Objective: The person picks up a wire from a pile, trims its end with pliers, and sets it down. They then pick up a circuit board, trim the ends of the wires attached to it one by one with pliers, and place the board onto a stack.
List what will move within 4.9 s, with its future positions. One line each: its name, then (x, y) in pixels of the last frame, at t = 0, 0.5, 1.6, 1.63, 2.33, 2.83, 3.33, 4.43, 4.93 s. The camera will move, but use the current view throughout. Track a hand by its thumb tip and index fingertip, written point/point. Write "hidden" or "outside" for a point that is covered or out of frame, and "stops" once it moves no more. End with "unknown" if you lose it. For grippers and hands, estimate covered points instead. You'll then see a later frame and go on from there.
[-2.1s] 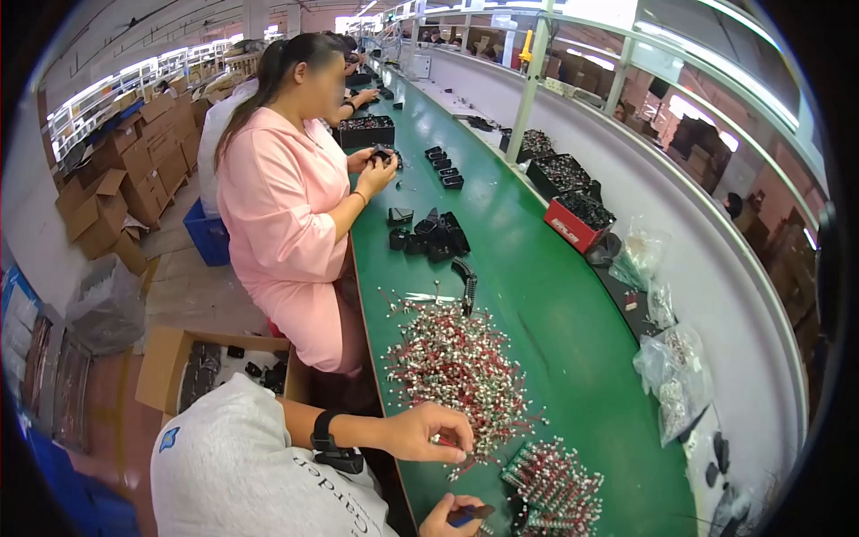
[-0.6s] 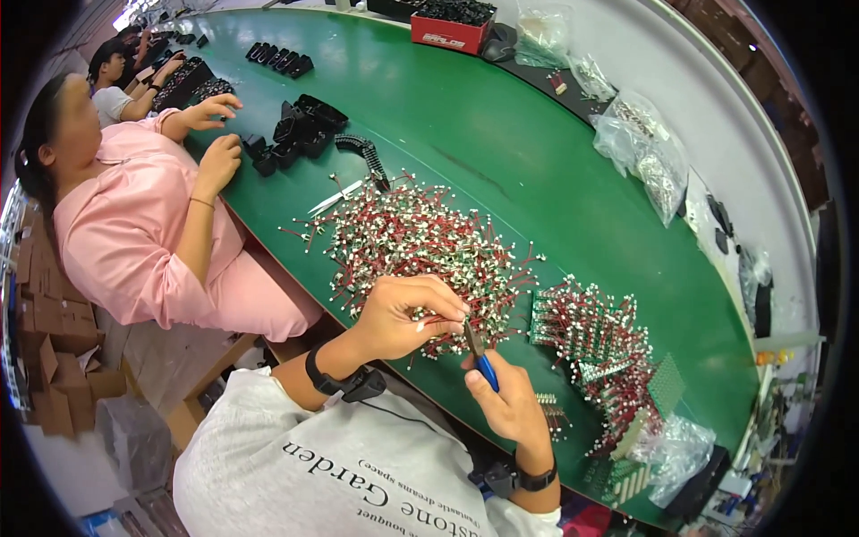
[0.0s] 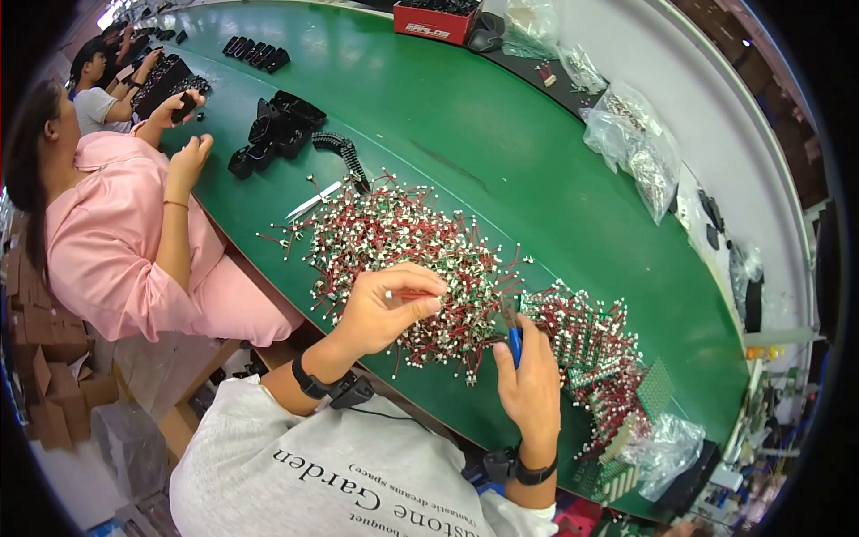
blue-handled cutting pliers: (514, 333) (489, 358) (503, 344) (505, 354) (495, 462) (543, 426) (547, 395) (500, 387) (515, 337)
small circuit board piece with red wires: (413, 294) (450, 330) hidden hidden hidden hidden hidden hidden hidden
green circuit board strip with red wires: hidden hidden hidden hidden (530, 398) (523, 382) (494, 378) (464, 350) (415, 297)
left hand: (437, 306)/(441, 292) (463, 325)/(467, 318) (425, 282)/(416, 225) (426, 283)/(415, 221) (514, 401)/(530, 390) (520, 394)/(530, 370) (489, 399)/(516, 347) (488, 362)/(493, 356) (448, 307)/(451, 286)
right hand: (505, 343)/(525, 320) (491, 368)/(490, 345) (503, 355)/(521, 329) (501, 366)/(520, 338) (483, 474)/(486, 445) (510, 415)/(539, 404) (504, 402)/(525, 382) (508, 398)/(494, 384) (509, 350)/(518, 327)

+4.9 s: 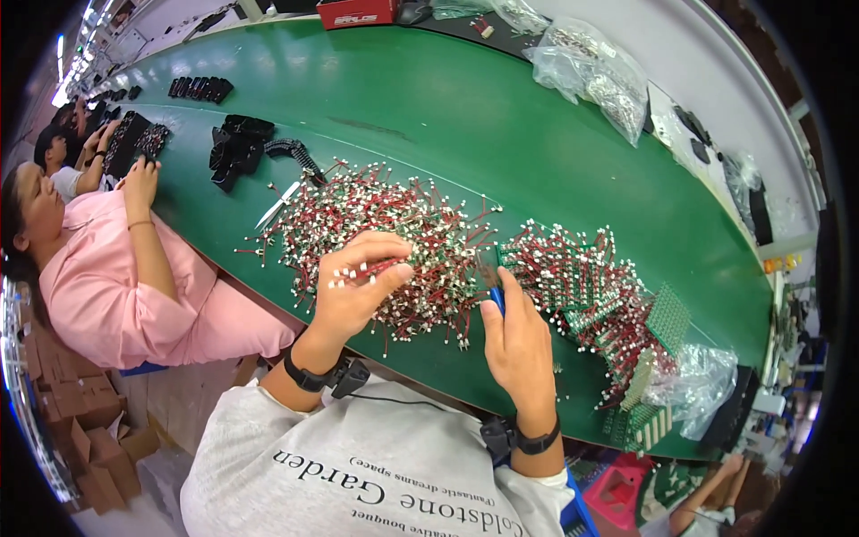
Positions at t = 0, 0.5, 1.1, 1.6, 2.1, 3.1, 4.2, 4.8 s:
blue-handled cutting pliers: (495, 290) (470, 323) (467, 327) (484, 295) (468, 320) (477, 305) (487, 292) (475, 329)
green circuit board strip with red wires: (376, 270) (404, 295) (407, 301) (384, 273) (405, 296) (398, 281) (374, 267) (424, 299)
left hand: (412, 272)/(410, 251) (438, 296)/(436, 282) (436, 304)/(433, 293) (415, 280)/(413, 263) (436, 294)/(436, 282) (424, 286)/(425, 268) (399, 276)/(400, 257) (446, 304)/(449, 292)
right hand: (490, 305)/(498, 280) (475, 334)/(471, 310) (476, 334)/(461, 321) (484, 309)/(494, 279) (473, 330)/(469, 304) (478, 318)/(486, 287) (483, 305)/(501, 274) (482, 337)/(478, 317)

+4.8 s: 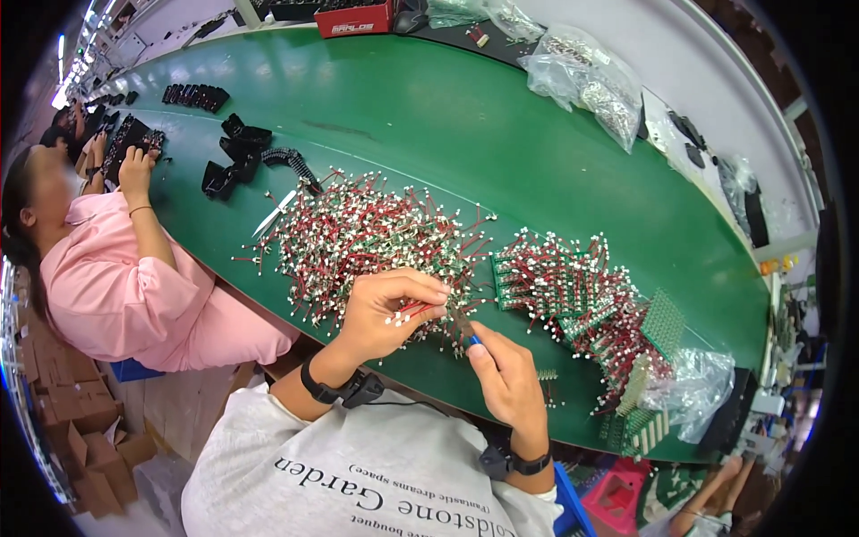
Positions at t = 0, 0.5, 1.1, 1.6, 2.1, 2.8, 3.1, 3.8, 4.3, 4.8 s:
blue-handled cutting pliers: (470, 337) (477, 314) (467, 335) (475, 339) (472, 327) (462, 337) (461, 344) (477, 305) (493, 386) (526, 421)
green circuit board strip with red wires: (419, 307) (396, 277) (418, 298) (431, 306) (394, 281) (411, 309) (410, 311) (382, 291) hidden hidden
left hand: (440, 312)/(443, 301) (417, 287)/(418, 275) (437, 306)/(437, 292) (444, 311)/(446, 298) (415, 291)/(415, 281) (431, 313)/(432, 299) (433, 319)/(432, 307) (402, 299)/(399, 282) (421, 291)/(416, 238) (514, 380)/(540, 366)
right hand: (476, 346)/(473, 325) (477, 325)/(465, 313) (472, 345)/(471, 323) (477, 346)/(478, 328) (476, 328)/(459, 322) (465, 348)/(465, 326) (470, 346)/(452, 340) (474, 315)/(478, 292) (487, 390)/(498, 359) (510, 416)/(525, 414)

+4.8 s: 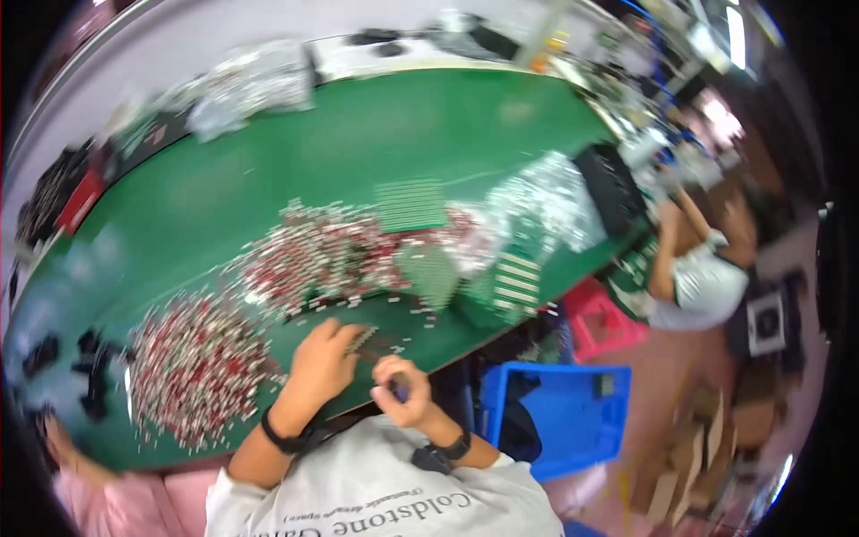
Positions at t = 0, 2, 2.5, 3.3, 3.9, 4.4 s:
blue-handled cutting pliers: (392, 380) (336, 395) (356, 378) (341, 379) (330, 381) (327, 383)
green circuit board strip with red wires: (360, 341) (316, 419) (291, 393) (267, 383) (261, 386) (257, 392)
left hand: (354, 359)/(360, 332) (316, 427)/(306, 396) (315, 396)/(289, 375) (300, 375)/(291, 365) (281, 375)/(280, 368) (274, 378)/(276, 371)
right hand: (377, 387)/(381, 377) (322, 403)/(316, 390) (327, 393)/(325, 373) (348, 384)/(335, 359) (336, 388)/(327, 368) (329, 391)/(324, 373)

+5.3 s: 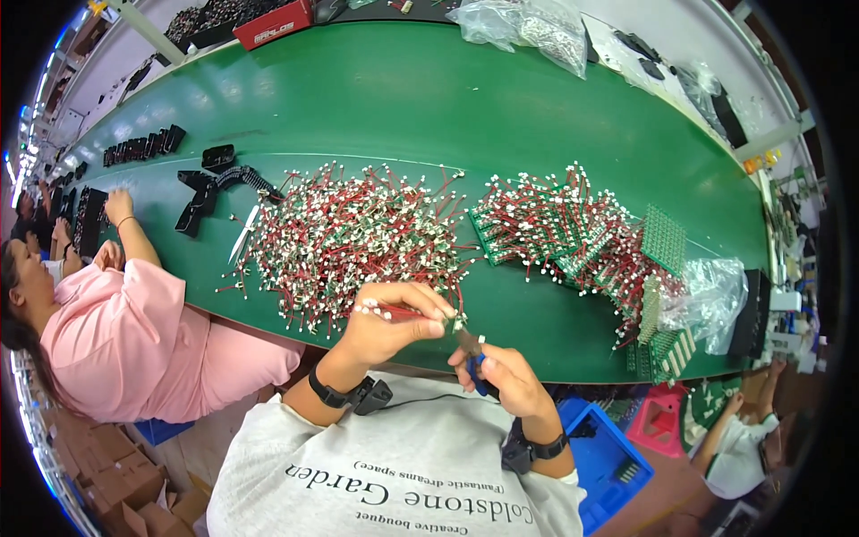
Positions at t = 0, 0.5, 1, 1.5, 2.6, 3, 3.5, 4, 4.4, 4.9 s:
blue-handled cutting pliers: (474, 358) (463, 301) (428, 295) (430, 276) (430, 268) (445, 281) (436, 251) (440, 251) (435, 255) (432, 260)
green circuit board strip with red wires: (407, 313) (353, 304) (357, 297) (357, 275) (360, 270) (367, 260) (334, 256) (345, 265) (366, 261) (354, 268)
left hand: (439, 328)/(434, 317) (393, 304)/(385, 291) (386, 292)/(376, 279) (387, 278)/(380, 269) (391, 267)/(383, 254) (397, 268)/(389, 258) (366, 257)/(359, 242) (372, 264)/(361, 249) (387, 254)/(378, 241) (381, 260)/(369, 246)
right hand: (485, 355)/(456, 361) (468, 311)/(463, 285) (439, 304)/(427, 286) (439, 281)/(428, 286) (442, 272)/(429, 260) (443, 272)/(434, 281) (440, 266)/(428, 255) (448, 260)/(443, 224) (441, 264)/(434, 225) (439, 273)/(430, 244)

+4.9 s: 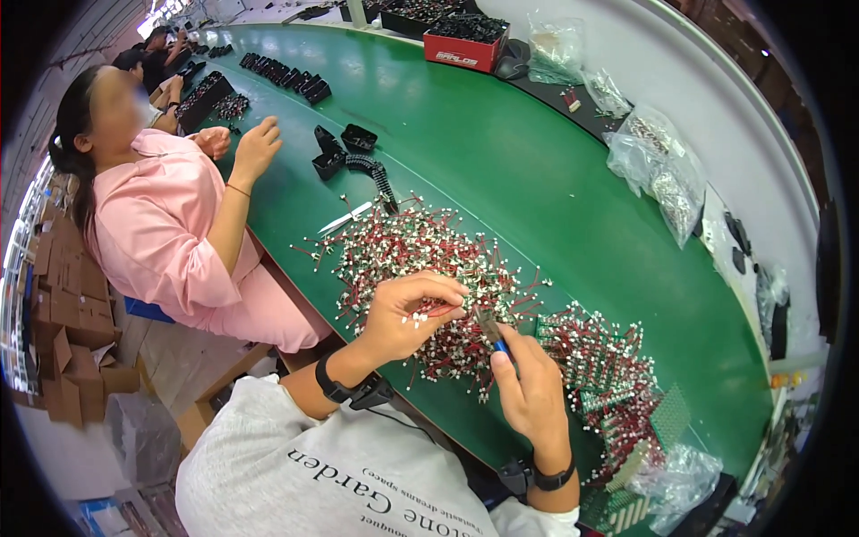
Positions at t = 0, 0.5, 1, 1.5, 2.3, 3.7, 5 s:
blue-handled cutting pliers: (498, 341) (490, 344) (508, 329) (492, 343) (516, 333) (497, 344) (495, 347)
green circuit board strip with red wires: (435, 311) (437, 319) (421, 284) (443, 314) (429, 298) (443, 315) (445, 322)
left hand: (458, 318)/(458, 303) (459, 327)/(461, 315) (442, 295)/(444, 281) (459, 319)/(464, 307) (449, 304)/(453, 291) (466, 319)/(468, 309) (464, 323)/(466, 315)
right hand: (498, 355)/(502, 328) (499, 358)/(498, 339) (506, 345)/(512, 323) (498, 356)/(498, 331) (515, 344)/(529, 314) (505, 354)/(504, 335) (503, 357)/(497, 342)

